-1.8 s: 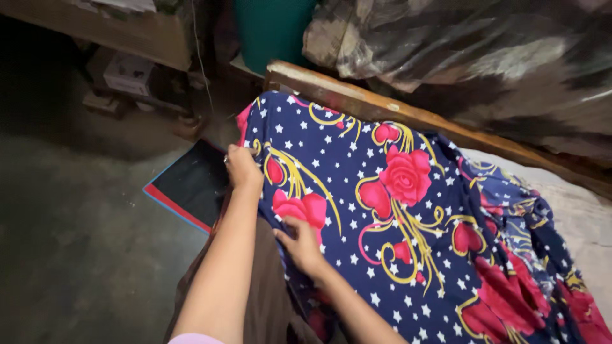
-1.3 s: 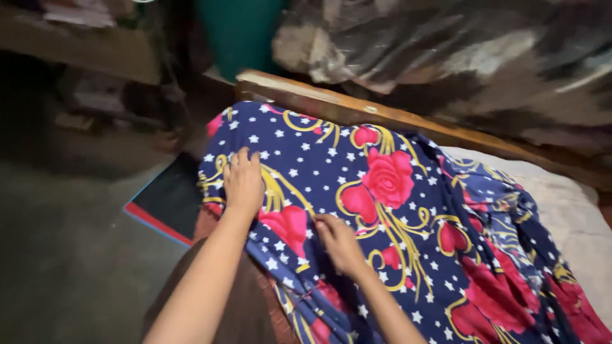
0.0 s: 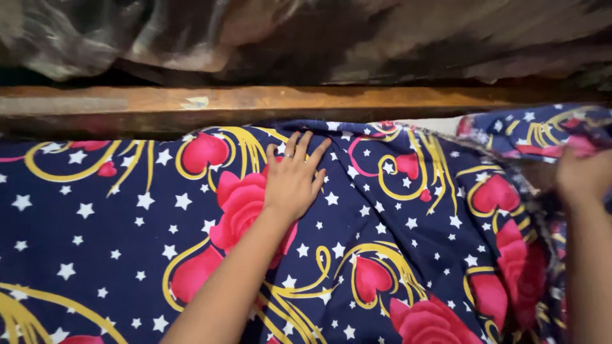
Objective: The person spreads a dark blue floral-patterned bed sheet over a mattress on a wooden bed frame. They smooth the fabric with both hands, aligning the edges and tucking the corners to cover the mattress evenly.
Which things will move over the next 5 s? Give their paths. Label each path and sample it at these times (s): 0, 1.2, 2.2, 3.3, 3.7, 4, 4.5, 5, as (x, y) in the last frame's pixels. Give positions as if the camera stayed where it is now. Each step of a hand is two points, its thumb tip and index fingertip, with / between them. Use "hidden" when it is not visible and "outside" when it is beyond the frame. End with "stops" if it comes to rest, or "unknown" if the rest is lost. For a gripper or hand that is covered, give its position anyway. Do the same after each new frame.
dark blue floral bed sheet: (316, 239) (322, 229) (319, 234) (306, 282) (320, 325) outside outside (399, 281)
left hand: (324, 172)/(326, 139) (352, 144)/(325, 135) (356, 152)/(323, 146) (280, 213)/(269, 178) outside/(328, 318) outside/(308, 336) (383, 314)/(389, 275) (523, 267)/(533, 216)
right hand: (577, 145)/outside (426, 134)/(433, 116) (415, 132)/(421, 133) (422, 235)/(446, 207) outside/(475, 330) outside outside (563, 256)/(610, 235)

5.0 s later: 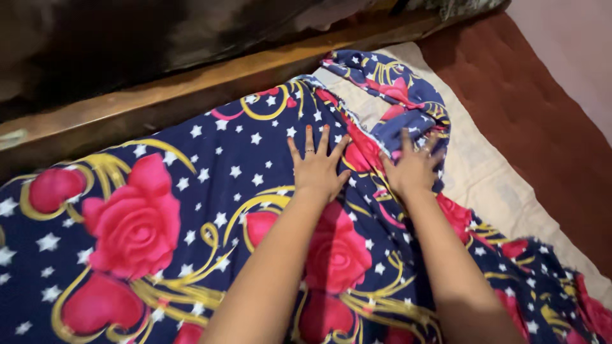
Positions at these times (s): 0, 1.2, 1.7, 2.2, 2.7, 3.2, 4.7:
dark blue floral bed sheet: (273, 225) (314, 154) (315, 118) (306, 137) (288, 272) (427, 252) (363, 172)
left hand: (348, 175)/(344, 135) (379, 107)/(359, 93) (366, 107)/(347, 94) (383, 111)/(359, 91) (474, 174)/(451, 124) (471, 155)/(435, 125) (504, 68)/(456, 50)
right hand: (381, 158)/(406, 130) (398, 114)/(412, 98) (396, 117)/(407, 102) (397, 98)/(410, 77) (451, 111)/(451, 65) (600, 34)/outside (429, 9)/(413, 27)

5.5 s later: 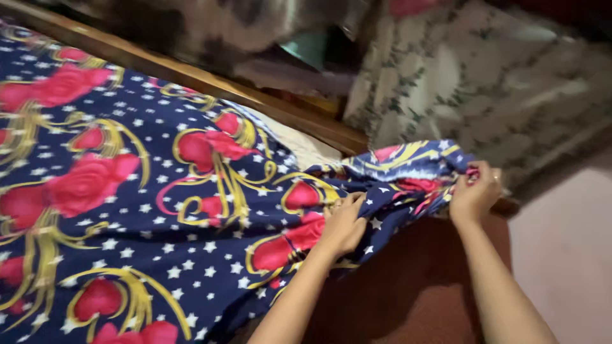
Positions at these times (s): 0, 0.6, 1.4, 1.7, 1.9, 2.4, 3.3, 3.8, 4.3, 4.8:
dark blue floral bed sheet: (172, 196) (235, 194) (265, 203) (279, 194) (281, 198) (282, 196) (273, 183) (282, 199) (288, 204) (294, 217)
left hand: (363, 217)/(365, 195) (333, 210)/(335, 192) (326, 170)/(326, 162) (349, 158)/(343, 148) (344, 193)/(345, 178) (343, 181)/(338, 166) (344, 194)/(338, 187) (357, 205)/(359, 185) (353, 173)/(354, 162) (359, 203)/(362, 176)
right hand: (464, 177)/(466, 168) (473, 243)/(471, 243) (432, 238)/(433, 232) (432, 208)/(441, 202) (422, 220)/(433, 217) (429, 230)/(437, 224) (465, 253)/(467, 253) (438, 235)/(449, 230) (465, 226)/(472, 224) (441, 234)/(444, 232)

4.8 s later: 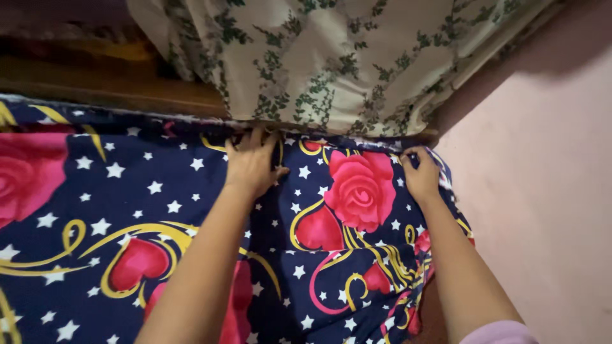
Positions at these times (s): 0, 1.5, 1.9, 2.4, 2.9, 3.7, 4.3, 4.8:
dark blue floral bed sheet: (206, 225) (196, 210) (191, 226) (192, 231) (184, 210) (186, 205) (187, 202) (190, 201)
left hand: (286, 172)/(276, 130) (319, 136)/(306, 101) (305, 125)/(295, 116) (285, 148)/(277, 152) (302, 143)/(299, 139) (204, 108)/(212, 107) (189, 96)/(178, 65) (205, 112)/(195, 102)
right hand: (405, 158)/(408, 154) (460, 187)/(446, 176) (479, 201)/(460, 198) (460, 149)/(456, 143) (338, 133)/(337, 133) (326, 147)/(330, 148) (328, 148)/(328, 146) (334, 134)/(334, 135)

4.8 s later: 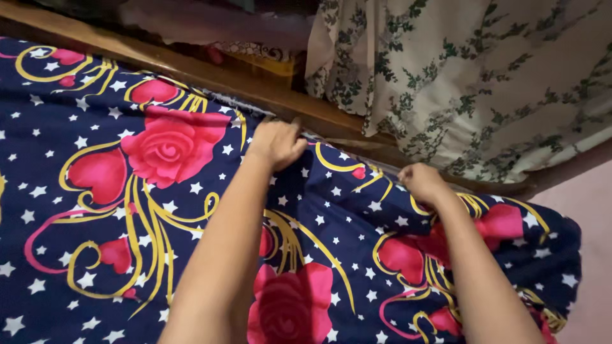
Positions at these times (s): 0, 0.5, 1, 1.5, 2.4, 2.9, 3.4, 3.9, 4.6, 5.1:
dark blue floral bed sheet: (263, 210) (271, 215) (253, 212) (227, 205) (207, 206) (235, 205) (227, 235) (227, 302) (185, 338) (90, 276)
left hand: (305, 137)/(295, 126) (309, 147)/(290, 130) (283, 128)/(288, 117) (211, 107)/(202, 96) (221, 120)/(214, 121) (204, 123)/(181, 110) (237, 215)/(203, 179) (363, 335)/(354, 286) outside/(327, 314) (78, 266)/(45, 228)
right hand: (402, 178)/(401, 178) (380, 156)/(383, 154) (292, 154)/(289, 136) (225, 138)/(254, 122) (239, 138)/(256, 137) (253, 179)/(265, 146) (353, 237)/(370, 205) (383, 315)/(396, 299) (459, 340)/(491, 319) (146, 244)/(150, 198)

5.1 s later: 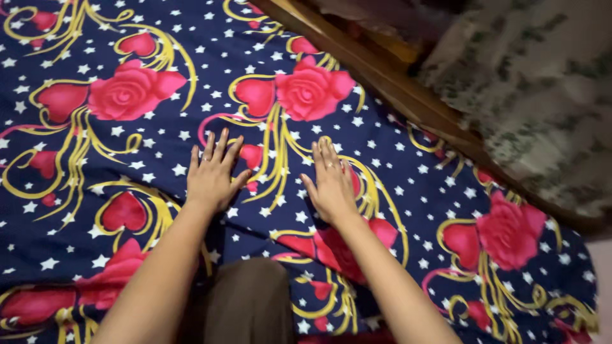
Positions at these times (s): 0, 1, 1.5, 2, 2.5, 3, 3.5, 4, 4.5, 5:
dark blue floral bed sheet: (258, 182) (280, 185) (235, 196) (219, 294) (319, 329) (306, 341) (259, 341) outside (205, 335) (196, 341)
left hand: (250, 171)/(241, 136) (254, 164)/(247, 127) (342, 237)/(366, 207) outside outside outside outside outside outside outside
right hand: (302, 175)/(318, 144) (316, 184)/(337, 153) outside outside outside outside outside outside outside outside

